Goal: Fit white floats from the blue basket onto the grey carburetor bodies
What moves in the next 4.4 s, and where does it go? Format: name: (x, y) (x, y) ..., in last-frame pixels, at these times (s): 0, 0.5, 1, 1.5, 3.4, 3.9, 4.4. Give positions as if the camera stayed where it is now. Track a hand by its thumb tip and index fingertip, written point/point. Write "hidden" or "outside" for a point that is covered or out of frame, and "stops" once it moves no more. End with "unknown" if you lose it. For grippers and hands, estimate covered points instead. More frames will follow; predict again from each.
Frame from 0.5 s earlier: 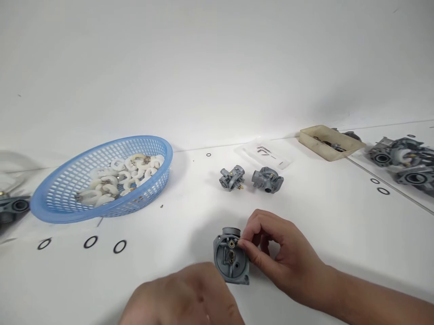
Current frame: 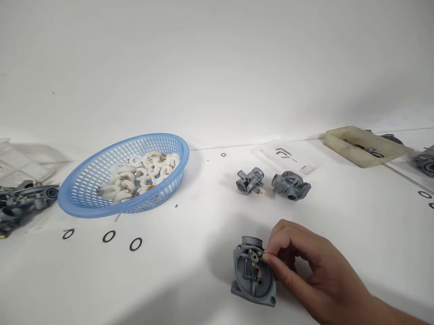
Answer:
white plastic float: hidden (271, 318) (258, 298) (245, 296) hidden hidden (258, 275)
thin metal hinge pin: (261, 255) (263, 258) (262, 254) (261, 262) (265, 260) (266, 260) (269, 260)
right hand: (268, 253)/(273, 268) (268, 258)/(274, 270) (268, 257)/(273, 265) (268, 263)/(274, 270) (274, 268)/(277, 274) (274, 268)/(279, 276) (273, 267)/(277, 273)

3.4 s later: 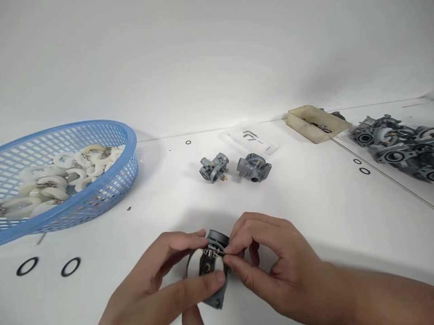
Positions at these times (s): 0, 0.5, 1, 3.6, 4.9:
grey carburetor body: hidden hidden (215, 264) hidden (216, 278)
white plastic float: hidden hidden (213, 273) hidden (215, 286)
thin metal hinge pin: (222, 254) (223, 254) (226, 253) (228, 259) (229, 263)
right hand: (230, 260)/(232, 266) (230, 260)/(235, 268) (229, 260)/(235, 263) (234, 267)/(241, 265) (236, 268)/(245, 268)

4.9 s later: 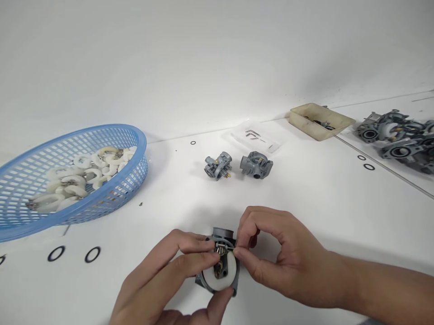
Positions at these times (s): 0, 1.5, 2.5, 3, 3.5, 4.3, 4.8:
left hand: (211, 279)/(217, 258) (218, 284)/(213, 267) (217, 279)/(214, 256) unknown

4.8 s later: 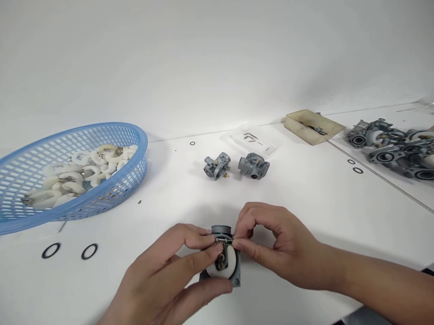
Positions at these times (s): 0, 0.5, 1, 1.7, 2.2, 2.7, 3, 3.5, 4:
right hand: (235, 246)/(240, 247) (235, 244)/(239, 248) (231, 244)/(237, 247) (231, 239)/(237, 245) (228, 242)/(237, 248) (231, 248)/(238, 247) (229, 253)/(236, 245) (227, 247)/(233, 245) (226, 251)/(232, 247)

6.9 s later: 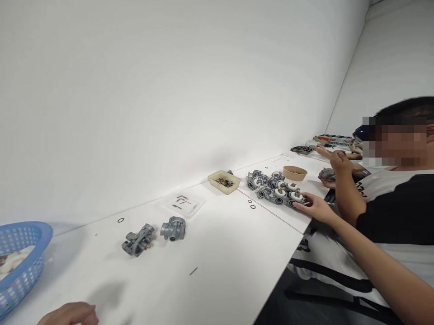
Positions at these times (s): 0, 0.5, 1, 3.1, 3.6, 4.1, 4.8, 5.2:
grey carburetor body: (174, 229) (174, 229) (174, 229) (174, 229) (174, 229) (178, 226) (136, 312) (136, 312)
thin metal hinge pin: (193, 271) (193, 271) (193, 271) hidden hidden (188, 216) (158, 279) (160, 292)
right hand: (293, 203)/(297, 197) (293, 204)/(301, 192) (287, 221)/(303, 206) unknown

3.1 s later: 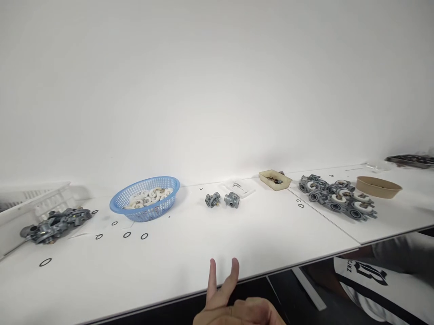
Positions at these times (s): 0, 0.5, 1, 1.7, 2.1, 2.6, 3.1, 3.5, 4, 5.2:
grey carburetor body: (232, 200) (232, 200) (234, 198) (213, 228) (212, 228) (212, 229) stops
thin metal hinge pin: hidden hidden (240, 196) (220, 226) (220, 233) (220, 236) (220, 238) stops
left hand: (250, 323)/(264, 323) (238, 243)/(241, 234) (242, 205)/(236, 194) (215, 235)/(205, 232) (214, 237)/(205, 228) (216, 242)/(214, 220) (217, 239)/(213, 223) (217, 240)/(212, 225) (217, 243)/(213, 225) (216, 244)/(213, 222)

